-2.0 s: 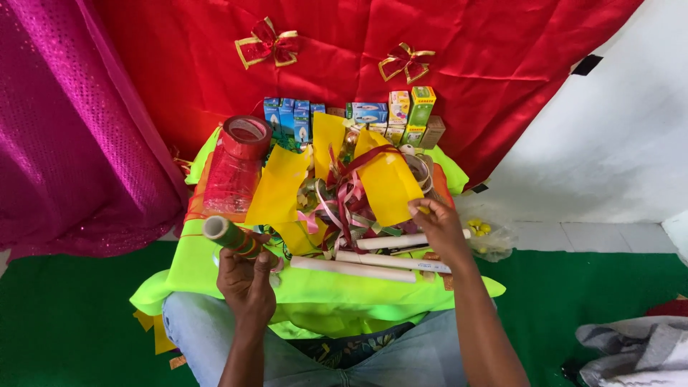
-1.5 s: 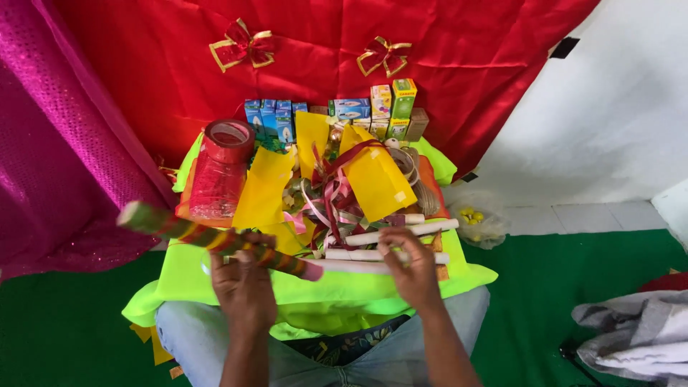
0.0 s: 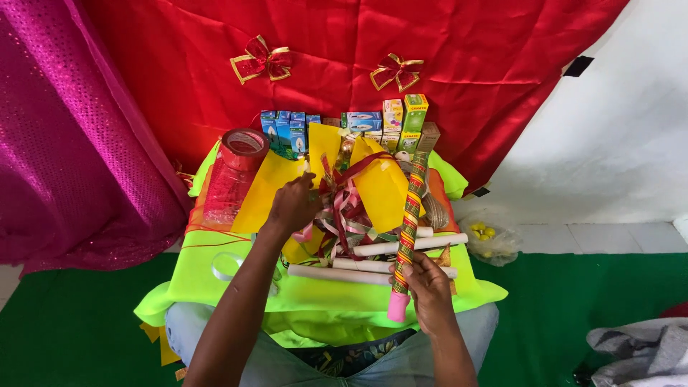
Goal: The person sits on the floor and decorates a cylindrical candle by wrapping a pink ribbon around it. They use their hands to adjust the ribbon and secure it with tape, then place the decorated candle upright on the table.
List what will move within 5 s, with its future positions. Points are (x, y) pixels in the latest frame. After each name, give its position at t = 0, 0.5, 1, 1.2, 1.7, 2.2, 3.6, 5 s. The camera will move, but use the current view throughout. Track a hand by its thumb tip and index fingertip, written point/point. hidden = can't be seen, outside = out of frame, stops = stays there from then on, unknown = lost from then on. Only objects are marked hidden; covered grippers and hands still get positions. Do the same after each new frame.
yellow sheet with tape patch: (381, 188) (381, 188) (381, 188) (380, 187) (336, 152) (327, 162) stops
long yellow sheet: (264, 190) (252, 183) (257, 197) stops
long looped pink ribbon: (346, 201) (346, 201) (346, 201) (346, 201) (346, 201) (346, 201) (341, 174) (304, 169)
left hand: (327, 198)/(316, 174) (282, 197)/(286, 184) (349, 219)/(347, 195) (385, 240)/(380, 197) (319, 159)/(314, 152) (301, 169)/(291, 166) (324, 164)/(330, 163) (282, 161)/(273, 149)

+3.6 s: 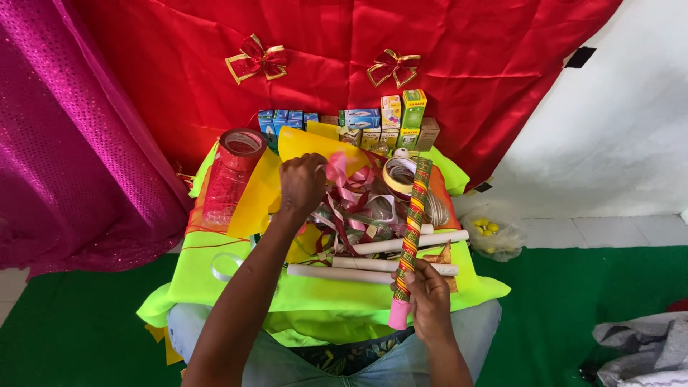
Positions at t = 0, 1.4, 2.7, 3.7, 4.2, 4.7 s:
long looped pink ribbon: (338, 173) (299, 169) (283, 208) stops
left hand: (321, 164)/(327, 162) (279, 161)/(269, 149) (346, 225)/(344, 224) (329, 213)/(347, 221) (308, 207)/(317, 204) (322, 220)/(318, 229)

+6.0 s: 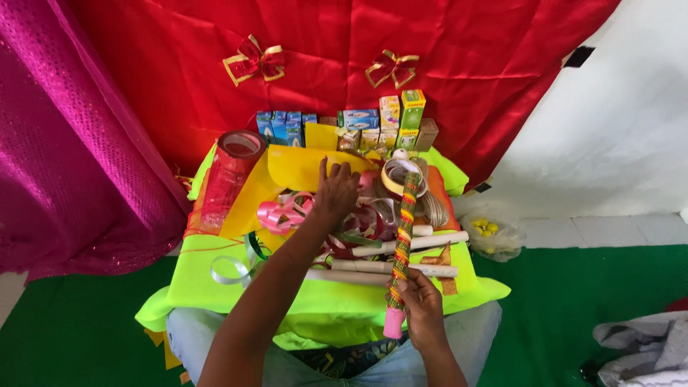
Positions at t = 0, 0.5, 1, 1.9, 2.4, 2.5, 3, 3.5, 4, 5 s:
small coiled pink ribbon: (368, 181) (369, 178) (362, 170) (308, 135) (258, 168) (264, 183) stops
tangle of maroon and white ribbons: (357, 224) (357, 224) (357, 224) (357, 224) (357, 224) (357, 224) (357, 224) (361, 217) (351, 211) (334, 212)
left hand: (359, 189)/(356, 179) (364, 180)/(359, 170) (350, 167)/(349, 169) (306, 140)/(301, 147) (268, 173)/(259, 170) (267, 177)/(260, 172) (257, 170)/(253, 170) (364, 220)/(362, 203) (342, 200)/(348, 199) (360, 224)/(372, 231)

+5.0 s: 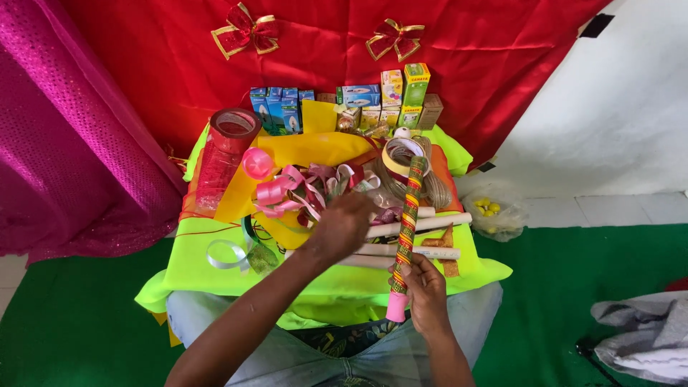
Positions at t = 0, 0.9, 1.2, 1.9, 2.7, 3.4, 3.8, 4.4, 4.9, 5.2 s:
striped decorated candle stick with pink end: (407, 238) (405, 239) (403, 239) (400, 212) (398, 218) (377, 227) (372, 232) (376, 229) (362, 229) (361, 230)
short pink ribbon strip with tape: hidden (368, 208) (344, 182) (344, 183) (352, 206) (361, 209) (374, 212) (386, 229) (372, 228) (379, 231)
left hand: (360, 207)/(373, 214) (358, 193)/(364, 202) (334, 179)/(338, 184) (331, 178)/(342, 179) (350, 217)/(347, 210) (370, 221)/(375, 209) (378, 222)/(382, 207) (389, 232)/(390, 226) (376, 229)/(373, 229) (376, 225)/(373, 229)
right hand: (402, 269)/(402, 256) (400, 269)/(400, 256) (399, 268)/(398, 255) (396, 241)/(397, 227) (394, 249)/(393, 236) (376, 257)/(374, 242) (371, 263)/(369, 245) (393, 240)/(391, 246) (381, 252)/(378, 258) (380, 262)/(383, 258)

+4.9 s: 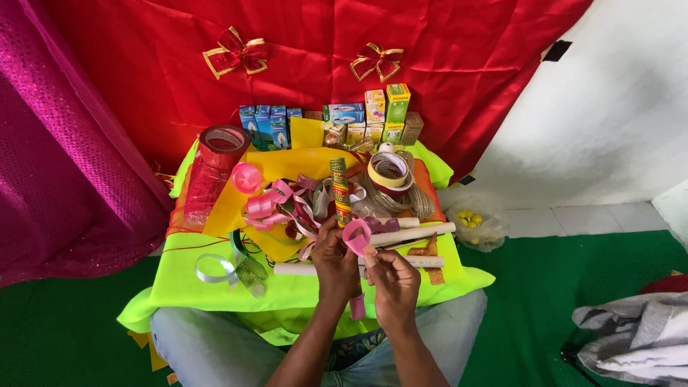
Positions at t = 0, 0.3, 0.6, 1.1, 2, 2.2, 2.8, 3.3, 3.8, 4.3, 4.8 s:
striped decorated candle stick with pink end: (348, 238) (346, 238) (349, 245) (361, 254) (363, 258) (364, 260) (357, 255) (358, 256) (337, 244) (339, 254) (351, 264)
short pink ribbon strip with tape: (357, 236) (364, 238) (361, 241) (360, 244) (366, 248) (366, 248) (349, 248) (361, 255) (343, 250) (354, 249) (362, 251)
left hand: (362, 237)/(359, 237) (361, 233)/(359, 237) (361, 233)/(360, 241) (375, 240)/(374, 241) (352, 238)/(363, 253) (347, 241)/(360, 254) (349, 250)/(371, 249) (367, 248)/(374, 252) (332, 260)/(339, 226) (340, 244)/(349, 244) (352, 246)/(368, 257)
right hand: (366, 259)/(364, 265) (365, 267)/(368, 264) (360, 275)/(361, 264) (393, 253)/(404, 232) (386, 255)/(385, 250) (386, 254)/(385, 247) (402, 263)/(401, 248) (371, 276)/(364, 281) (373, 295)/(376, 306) (425, 265)/(424, 273) (435, 223)/(433, 224)

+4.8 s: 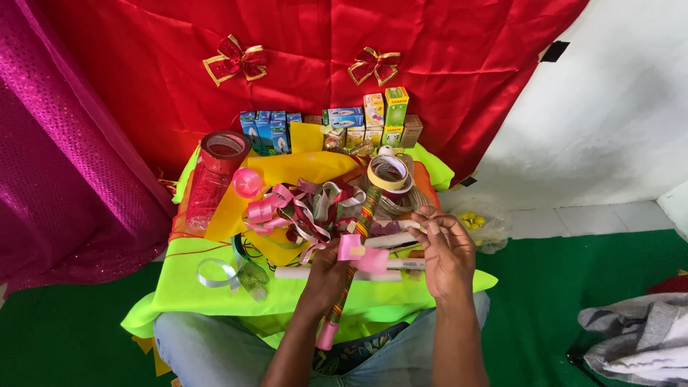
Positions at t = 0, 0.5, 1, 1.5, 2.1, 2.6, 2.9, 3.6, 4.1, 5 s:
striped decorated candle stick with pink end: (350, 267) (345, 264) (347, 272) (347, 268) (349, 260) (351, 260) (346, 260) (348, 273) (351, 280) (365, 294)
short pink ribbon strip with tape: (361, 254) (346, 245) (341, 255) (346, 251) (355, 260) (371, 271) (374, 268) (406, 246) (409, 233) (396, 229)
left hand: (352, 249)/(368, 259) (344, 247)/(355, 248) (337, 253)/(348, 258) (344, 246)/(351, 265) (360, 255)/(348, 263) (369, 262)/(363, 267) (359, 264)/(359, 260) (351, 254)/(343, 245) (353, 247)/(370, 250) (367, 251)/(384, 259)
right hand: (433, 224)/(431, 225) (428, 241)/(424, 245) (399, 250)/(404, 250) (423, 241)/(438, 224) (425, 246)/(422, 235) (374, 264)/(377, 263) (379, 263)/(379, 262) (413, 248)/(415, 230) (417, 234)/(422, 224) (405, 231)/(413, 225)

